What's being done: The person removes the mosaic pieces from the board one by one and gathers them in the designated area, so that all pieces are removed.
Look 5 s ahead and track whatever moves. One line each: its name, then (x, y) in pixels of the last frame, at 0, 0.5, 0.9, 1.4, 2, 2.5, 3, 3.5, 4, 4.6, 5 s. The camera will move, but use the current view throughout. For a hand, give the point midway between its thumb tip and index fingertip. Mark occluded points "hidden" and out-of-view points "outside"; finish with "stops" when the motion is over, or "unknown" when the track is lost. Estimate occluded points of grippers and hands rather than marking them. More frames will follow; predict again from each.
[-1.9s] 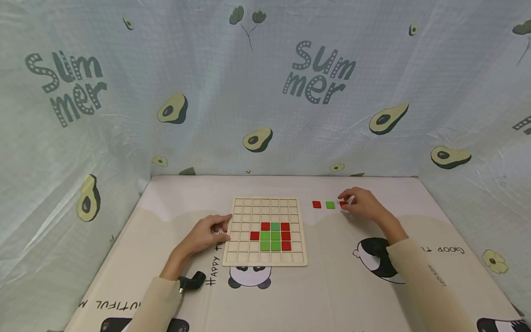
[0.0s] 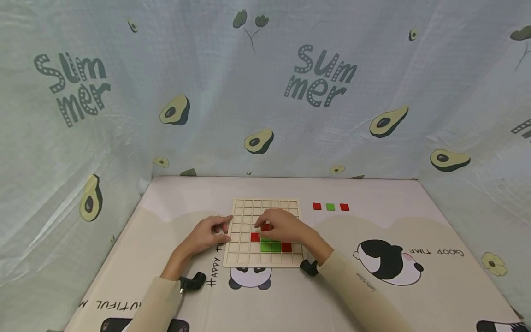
red square mosaic tile: (255, 237) (255, 237) (254, 237) (255, 237) (255, 237) (255, 237) (254, 237) (254, 237) (255, 236) (266, 229) (285, 223)
right hand: (254, 232) (249, 233) (250, 235) (250, 237) (250, 237) (250, 238) (250, 238) (250, 238) (251, 237) (263, 231) (282, 225)

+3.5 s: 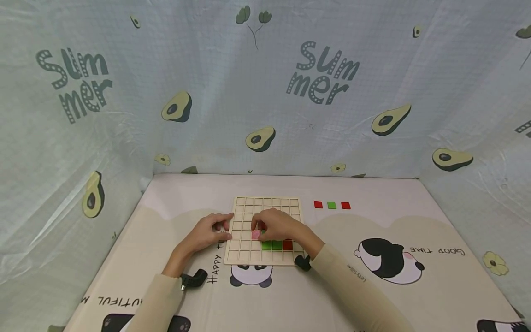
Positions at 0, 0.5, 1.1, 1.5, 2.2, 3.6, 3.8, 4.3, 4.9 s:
red square mosaic tile: (256, 235) (256, 234) (267, 227) (286, 221) (342, 204) (361, 206) stops
right hand: (251, 236) (252, 235) (264, 229) (284, 223) (339, 205) (357, 206) stops

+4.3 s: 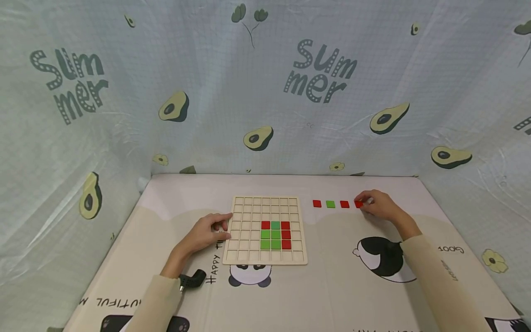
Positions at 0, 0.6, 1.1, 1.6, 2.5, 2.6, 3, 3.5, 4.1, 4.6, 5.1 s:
right hand: (355, 204) (354, 204) (355, 205) (351, 203) (303, 203) (296, 205) (275, 211) (264, 219) (261, 226) stops

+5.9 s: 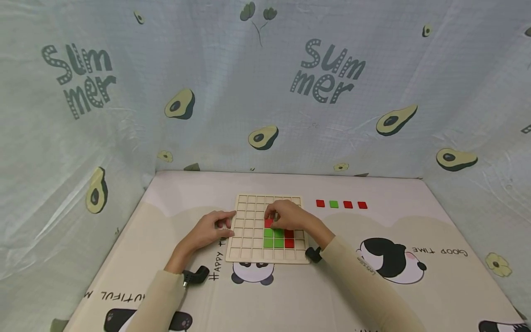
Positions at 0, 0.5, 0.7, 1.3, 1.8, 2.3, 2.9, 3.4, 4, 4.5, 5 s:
red square mosaic tile: (268, 223) (268, 223) (268, 223) (268, 223) (268, 222) (269, 222) (275, 217) (303, 212) (325, 214) stops
right hand: (264, 223) (264, 224) (263, 224) (264, 223) (264, 223) (265, 219) (272, 213) (300, 209) (322, 210) (322, 211) (321, 216)

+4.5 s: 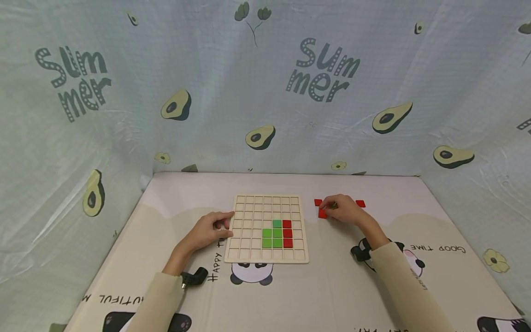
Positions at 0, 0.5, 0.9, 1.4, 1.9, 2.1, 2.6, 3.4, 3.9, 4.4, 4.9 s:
right hand: (320, 211) (319, 215) (318, 216) (318, 217) (319, 215) (321, 211) (308, 208) (277, 217) (274, 223) stops

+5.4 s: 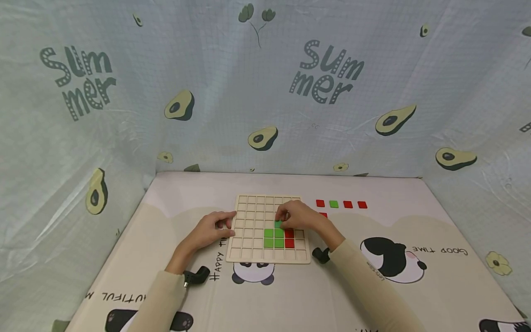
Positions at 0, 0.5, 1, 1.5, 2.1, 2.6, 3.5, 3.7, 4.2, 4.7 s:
teal-green square mosaic tile: (279, 224) (279, 224) (278, 224) (279, 224) (279, 224) (281, 223) (329, 211) (335, 215) stops
right hand: (275, 225) (275, 225) (275, 225) (275, 224) (275, 220) (278, 218) (326, 208) (333, 210) (335, 211) (332, 218)

